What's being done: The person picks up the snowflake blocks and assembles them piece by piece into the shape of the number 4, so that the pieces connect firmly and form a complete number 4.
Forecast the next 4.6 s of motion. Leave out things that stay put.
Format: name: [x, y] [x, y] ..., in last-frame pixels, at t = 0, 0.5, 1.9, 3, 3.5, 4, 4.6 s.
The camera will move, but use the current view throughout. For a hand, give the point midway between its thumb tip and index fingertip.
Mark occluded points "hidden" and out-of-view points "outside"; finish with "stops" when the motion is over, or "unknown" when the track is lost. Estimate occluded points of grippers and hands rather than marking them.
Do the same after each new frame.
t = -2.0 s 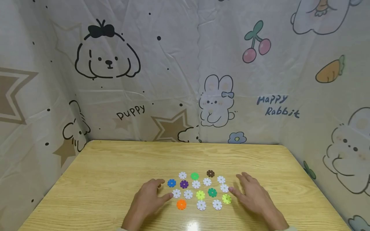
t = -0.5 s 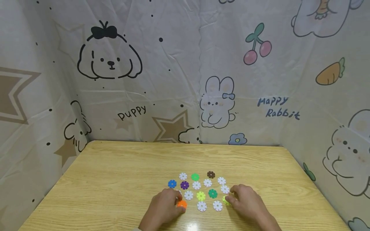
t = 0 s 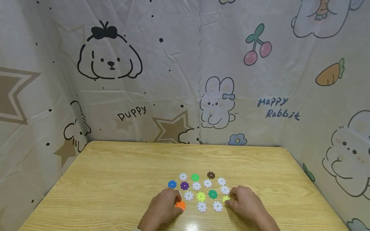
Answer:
orange snowflake block: [181, 206] [180, 206] [180, 205] [183, 195] [185, 194] [186, 196] [189, 196]
yellow-green snowflake block: [226, 200] [227, 200] [227, 200] [220, 195] [210, 192] [202, 192] [198, 194]
left hand: [182, 204] [181, 205] [180, 204] [184, 195] [186, 194] stops
right hand: [226, 197] [225, 199] [226, 199] [219, 194] [209, 192] [201, 192] [198, 193]

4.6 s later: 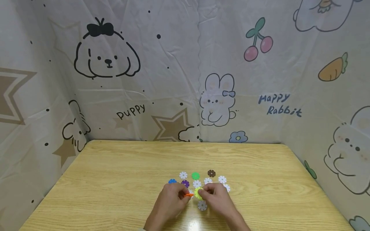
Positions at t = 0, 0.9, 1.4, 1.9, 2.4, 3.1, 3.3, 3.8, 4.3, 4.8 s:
orange snowflake block: [189, 195] [189, 194] [190, 194] [189, 195] [187, 195] [186, 196] [184, 197] [182, 197] stops
yellow-green snowflake block: [198, 192] [196, 194] [196, 193] [193, 193] [194, 194] [193, 195] [192, 195] [190, 195] stops
right hand: [198, 191] [197, 193] [197, 194] [195, 194] [196, 195] [194, 197] [194, 192] [199, 192] [208, 196] [215, 200]

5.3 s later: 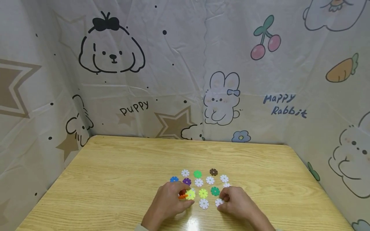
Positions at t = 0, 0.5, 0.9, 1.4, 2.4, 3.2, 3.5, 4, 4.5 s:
orange snowflake block: [183, 196] [183, 197] [184, 198] [185, 199] [188, 200] [189, 195] [191, 192] stops
yellow-green snowflake block: [191, 194] [191, 195] [192, 196] [193, 198] [196, 199] [198, 194] [199, 191] stops
white snowflake block: [220, 203] [221, 203] [221, 202] [221, 200] [209, 197] [207, 193] [206, 191] stops
left hand: [192, 194] [192, 195] [193, 196] [195, 197] [197, 198] [200, 196] [201, 192] stops
right hand: [218, 202] [219, 203] [218, 202] [218, 200] [206, 197] [203, 194] [204, 192] stops

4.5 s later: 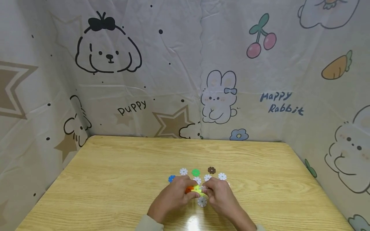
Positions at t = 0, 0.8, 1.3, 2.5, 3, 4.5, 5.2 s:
orange snowflake block: [189, 189] [180, 188] [175, 188] hidden hidden hidden hidden
yellow-green snowflake block: [197, 189] [185, 188] [179, 188] [173, 188] [174, 190] [179, 192] [180, 192]
white snowflake block: [203, 188] [193, 188] [187, 187] [179, 186] [181, 188] [186, 191] [186, 191]
white snowflake block: [202, 201] [202, 201] [202, 201] [201, 201] [202, 202] [195, 190] [193, 191]
left hand: [199, 190] [193, 188] [187, 187] [181, 186] [182, 188] [187, 191] [188, 191]
right hand: [200, 188] [196, 188] [200, 194] [201, 202] [203, 200] [196, 190] [196, 191]

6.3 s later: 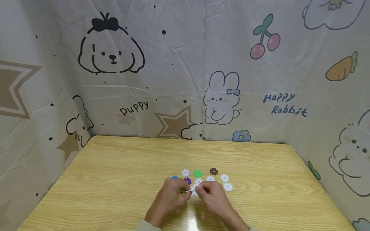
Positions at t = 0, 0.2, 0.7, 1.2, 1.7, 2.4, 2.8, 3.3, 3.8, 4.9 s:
white snowflake block: [188, 191] [188, 191] [191, 191] [190, 193] [184, 190] [182, 190] [181, 190] [182, 190] [183, 189] [186, 193]
white snowflake block: [194, 190] [194, 190] [195, 189] [194, 190] [190, 187] [188, 187] [187, 187] [188, 188] [189, 187] [192, 192]

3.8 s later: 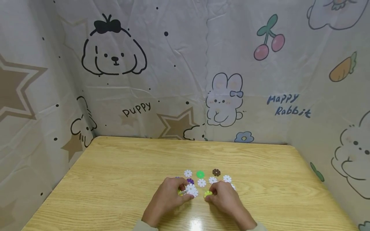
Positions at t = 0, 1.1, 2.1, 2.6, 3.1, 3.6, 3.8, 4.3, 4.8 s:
yellow-green snowflake block: [180, 192] [183, 197] hidden hidden [185, 199] hidden hidden hidden hidden
white snowflake block: [191, 189] [194, 194] [196, 195] [196, 196] [195, 195] [194, 196] [193, 196] [189, 196] [186, 195]
yellow-green snowflake block: [208, 194] [206, 190] [204, 192] [202, 194] [201, 193] [200, 194] [200, 195] [198, 194] [195, 194]
left hand: [191, 190] [195, 196] [196, 199] [193, 201] [197, 195] [200, 196] [200, 196] [197, 194] [195, 193]
right hand: [206, 195] [204, 189] [201, 192] [200, 193] [199, 192] [199, 193] [198, 194] [201, 193] [214, 188]

